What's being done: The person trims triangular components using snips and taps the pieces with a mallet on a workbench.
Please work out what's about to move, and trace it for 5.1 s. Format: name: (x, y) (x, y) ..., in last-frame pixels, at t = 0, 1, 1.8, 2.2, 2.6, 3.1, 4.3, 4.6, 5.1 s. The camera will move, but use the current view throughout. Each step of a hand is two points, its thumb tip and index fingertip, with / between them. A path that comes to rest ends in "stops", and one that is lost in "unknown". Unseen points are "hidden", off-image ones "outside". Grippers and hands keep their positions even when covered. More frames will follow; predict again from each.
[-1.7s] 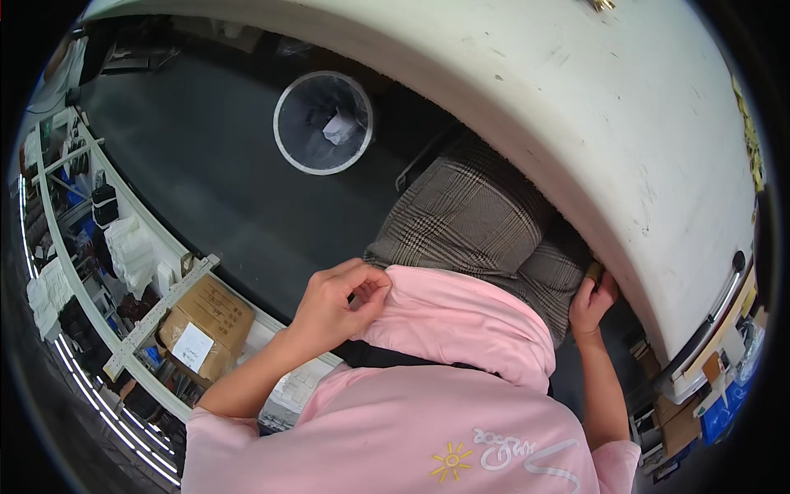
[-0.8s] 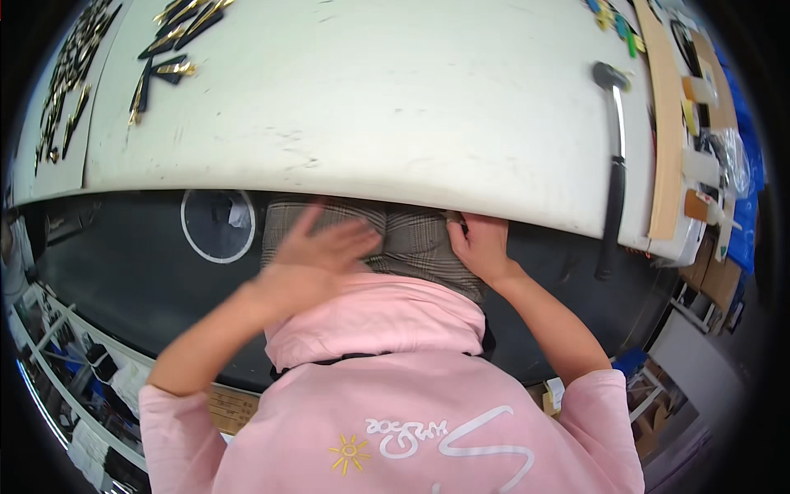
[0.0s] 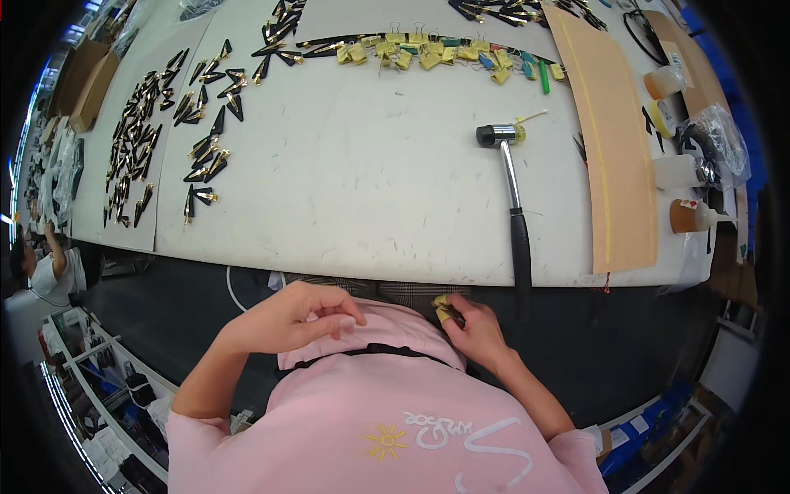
metal thread snips: (452, 316) (462, 383) (460, 342) (491, 315) (524, 282) (565, 236) outside outside (348, 216)
mallet with black grip and steel shaft: (516, 210) (516, 210) (516, 210) (516, 210) (516, 210) (547, 212) (564, 210) stops
left hand: (348, 326)/(358, 322) (270, 358)/(269, 334) (294, 342)/(299, 325) (293, 338)/(309, 338) (372, 347)/(401, 350) (258, 320)/(269, 320) unknown
right hand: (447, 317)/(445, 298) (449, 389)/(445, 387) (453, 356)/(444, 354) (428, 352)/(411, 347) (438, 323)/(418, 316) (544, 230)/(559, 197) (460, 0)/outside outside (360, 213)/(350, 188)

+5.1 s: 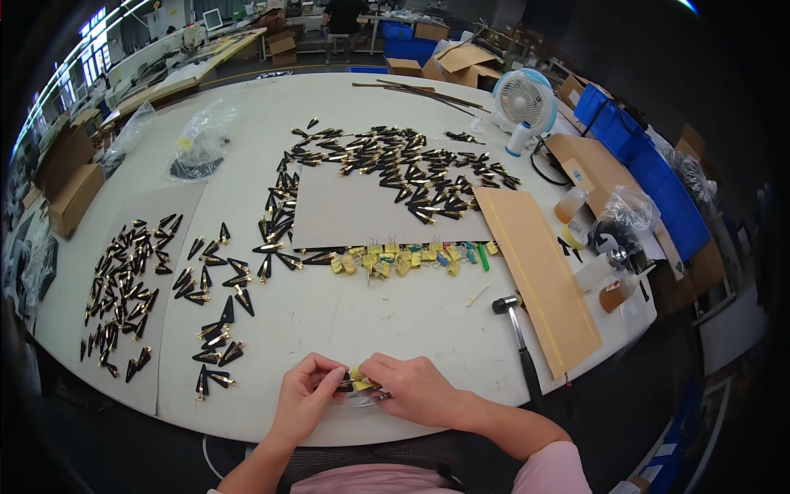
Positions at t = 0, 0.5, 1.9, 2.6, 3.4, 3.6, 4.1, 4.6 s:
left hand: (342, 373)/(342, 368) (339, 390)/(337, 377) (331, 385)/(342, 380) (335, 389)/(344, 381) (338, 391)/(347, 389) stops
right hand: (376, 394)/(369, 377) (365, 409)/(370, 391) (378, 403)/(367, 384) (382, 408)/(370, 391) (379, 408)/(376, 400) (386, 407)/(379, 397) (388, 408)/(379, 393) (380, 408)/(372, 392)

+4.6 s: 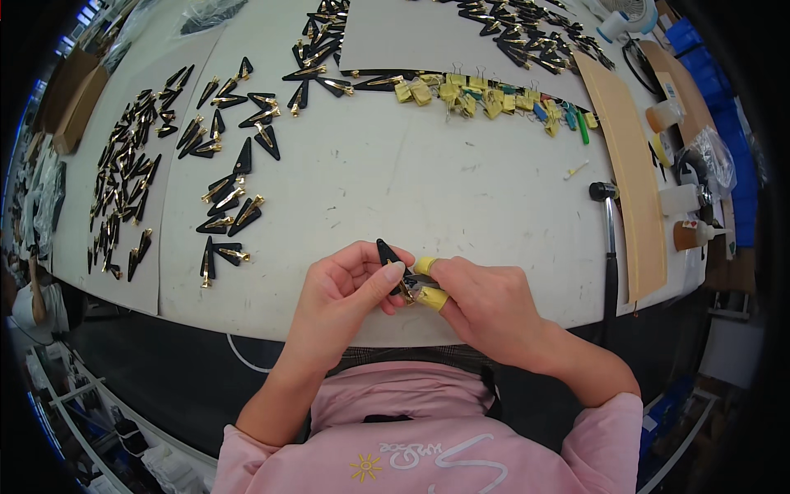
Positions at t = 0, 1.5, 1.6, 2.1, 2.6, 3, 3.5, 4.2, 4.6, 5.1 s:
metal thread snips: (423, 282) (430, 284) (428, 283) (424, 283) (418, 281) (432, 277) (427, 279) (416, 280) (461, 264) (455, 278)
black triangular piece with gold clasp: (395, 267) (396, 267) (396, 267) (395, 269) (394, 270) (395, 268) (397, 267) (396, 268) (398, 267) (387, 291)
left hand: (398, 269)/(407, 264) (401, 265)/(406, 262) (401, 265)/(406, 262) (404, 267)/(410, 264) (402, 266)/(407, 263) (402, 265)/(407, 262) (402, 264)/(408, 259) (400, 265)/(408, 260) (402, 264)/(409, 259) (401, 292)/(414, 285)
right hand: (441, 298)/(436, 277) (446, 298)/(444, 279) (442, 298)/(442, 280) (439, 296)/(441, 282) (439, 290)/(438, 283) (447, 289)/(441, 274) (443, 293)/(439, 275) (440, 290)/(433, 276) (457, 273)/(456, 260) (429, 287)/(424, 273)

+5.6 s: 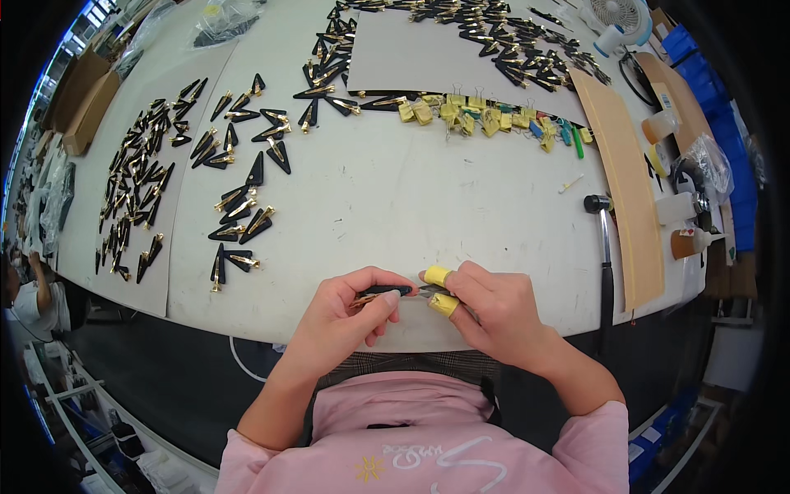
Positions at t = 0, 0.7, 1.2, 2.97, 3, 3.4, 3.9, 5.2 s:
metal thread snips: (434, 293) (425, 297) (423, 300) (424, 276) (438, 272) (422, 293) (416, 293) (460, 269)
right hand: (452, 304)/(441, 279) (444, 309)/(439, 290) (440, 311)/(442, 294) (439, 296)/(438, 282) (439, 294)/(438, 278) (438, 302)/(436, 287) (440, 300)/(438, 287) (449, 276)/(444, 259)

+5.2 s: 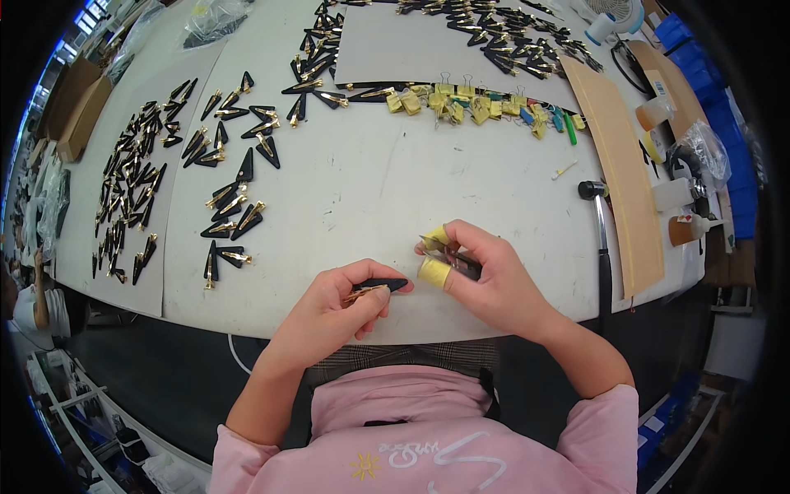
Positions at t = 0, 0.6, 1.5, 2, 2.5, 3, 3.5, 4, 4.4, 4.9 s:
metal thread snips: (452, 257) (426, 278) (418, 289) (417, 286) (416, 289) (447, 262) (422, 285) (410, 286) (447, 255) (441, 247)
left hand: (390, 291)/(405, 288) (385, 288)/(400, 277) (390, 300)/(403, 288) (387, 296)/(402, 284) (388, 296)/(406, 288) (393, 294)/(410, 288) (391, 295)/(404, 287) (383, 289)/(398, 286) (387, 289)/(402, 284) (404, 282)/(412, 290)
right hand: (440, 265)/(434, 248) (443, 291)/(434, 271) (430, 299)/(431, 283) (428, 299)/(430, 283) (428, 301)/(429, 285) (449, 278)/(445, 259) (436, 298)/(431, 280) (425, 299)/(423, 283) (441, 265)/(446, 247) (421, 266)/(412, 265)

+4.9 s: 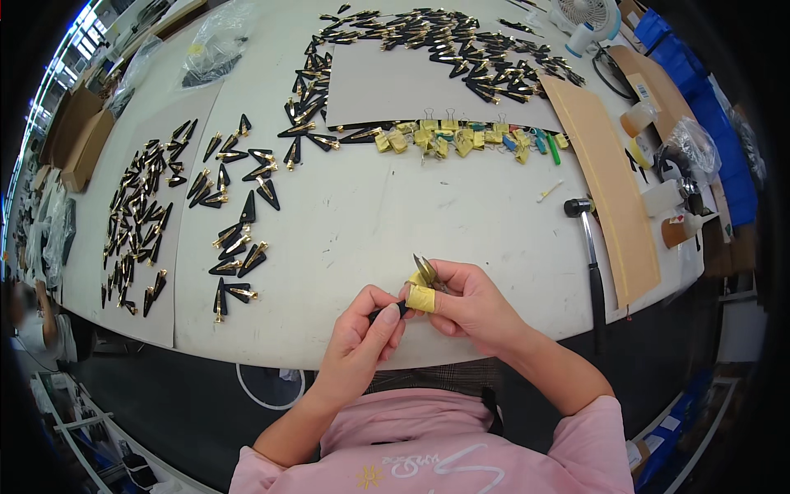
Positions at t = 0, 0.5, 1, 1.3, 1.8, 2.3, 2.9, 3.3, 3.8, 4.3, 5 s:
metal thread snips: (431, 277) (441, 255) (441, 257) (431, 254) (443, 265) (450, 264) (473, 313) (441, 321) (432, 326) (433, 328) (467, 342)
black triangular piece with gold clasp: (389, 311) (393, 292) (390, 296) (387, 288) (396, 287) (402, 287) (412, 331) (392, 330) (393, 336) (398, 335) (412, 326)
left hand: (398, 310)/(406, 318) (394, 291)/(398, 299) (396, 293)/(398, 301) (384, 287)/(388, 291) (379, 296)/(394, 274) (404, 306)/(403, 278) (405, 319)/(414, 322) (407, 338)/(420, 320) (408, 343)/(417, 322) (409, 340)/(420, 322) (419, 340)/(415, 324)
right hand: (413, 295)/(405, 295) (421, 269)/(404, 274) (416, 281)/(409, 284) (409, 278)/(396, 275) (411, 291)/(401, 278) (417, 282)/(408, 267) (449, 330)/(440, 295) (456, 331)/(444, 307) (446, 334)/(445, 319) (446, 336)/(450, 321) (438, 352)/(441, 347)

